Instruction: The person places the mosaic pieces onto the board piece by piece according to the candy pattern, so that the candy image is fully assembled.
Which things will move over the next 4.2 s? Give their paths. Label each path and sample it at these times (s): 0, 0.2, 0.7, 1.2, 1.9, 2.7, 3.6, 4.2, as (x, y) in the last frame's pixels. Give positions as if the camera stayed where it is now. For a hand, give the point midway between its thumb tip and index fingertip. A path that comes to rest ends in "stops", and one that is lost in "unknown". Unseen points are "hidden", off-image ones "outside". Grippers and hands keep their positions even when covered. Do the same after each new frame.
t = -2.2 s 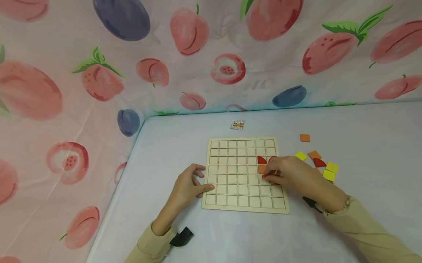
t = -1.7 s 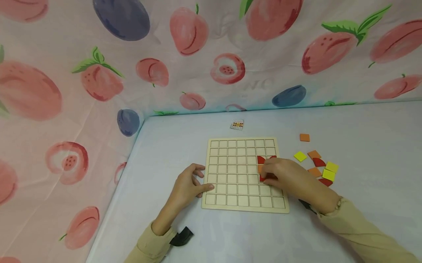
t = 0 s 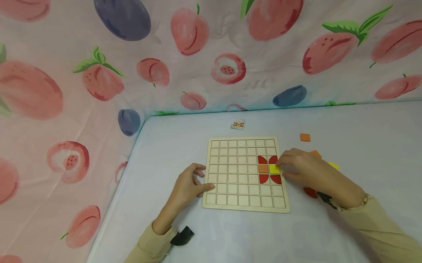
yellow square tile: (301, 156) (301, 156) (301, 156) (301, 157) (296, 159) (267, 155) (251, 158) (252, 160)
right hand: (280, 172) (285, 170) (294, 165) (298, 161) (294, 162) (267, 158) (250, 159) (250, 157)

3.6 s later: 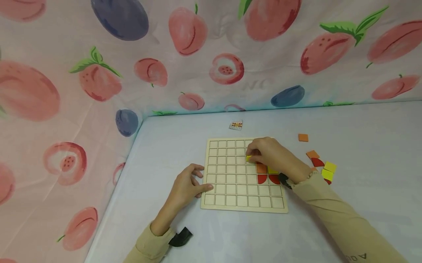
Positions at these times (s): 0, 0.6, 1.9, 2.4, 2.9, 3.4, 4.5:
orange square tile: (303, 137) (303, 137) (303, 137) (303, 138) (303, 138) (303, 138) (295, 142)
right hand: (249, 159) (248, 158) (270, 150) (282, 146) (291, 142) (298, 142) (292, 141)

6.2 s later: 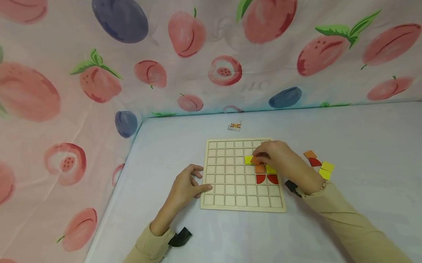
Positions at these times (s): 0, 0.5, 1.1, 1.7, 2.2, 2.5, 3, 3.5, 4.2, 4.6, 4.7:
orange square tile: (255, 160) (249, 165) stops
right hand: (255, 159) (249, 163) (248, 168) (251, 169) (265, 166) (273, 166) (288, 171) (298, 179) (305, 187) stops

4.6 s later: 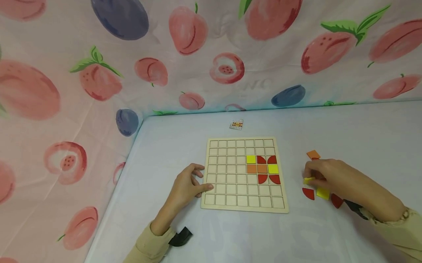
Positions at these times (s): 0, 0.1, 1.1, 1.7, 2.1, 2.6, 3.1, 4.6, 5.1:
yellow square tile: (309, 180) (307, 179) (279, 171) (264, 173) (256, 175) (251, 178) stops
right hand: (307, 185) (306, 184) (278, 172) (263, 174) (255, 175) (252, 179) (252, 178) (266, 178) (285, 175)

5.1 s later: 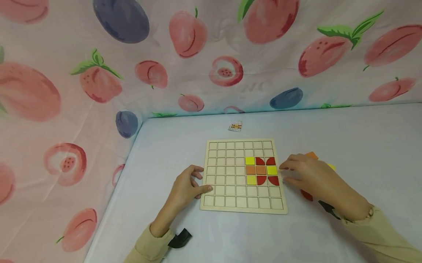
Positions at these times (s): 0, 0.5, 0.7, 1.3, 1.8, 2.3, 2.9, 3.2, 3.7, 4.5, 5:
orange square tile: (313, 174) (313, 174) (313, 174) (313, 174) (314, 173) (314, 173) (310, 175) (302, 175) (286, 172) (261, 168) (248, 167)
right hand: (283, 176) (296, 176) (300, 177) (307, 178) (307, 177) (311, 179) (307, 180) (300, 179) (285, 175) (262, 173) (247, 169)

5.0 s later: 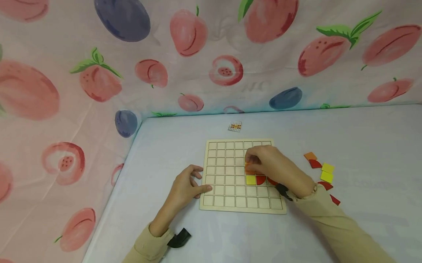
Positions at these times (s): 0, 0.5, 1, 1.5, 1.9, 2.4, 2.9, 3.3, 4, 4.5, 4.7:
orange square tile: (249, 166) (241, 168) stops
right hand: (248, 168) (239, 168) (237, 169) (238, 170) (244, 167) (260, 165) (279, 160) (292, 158) (305, 159) stops

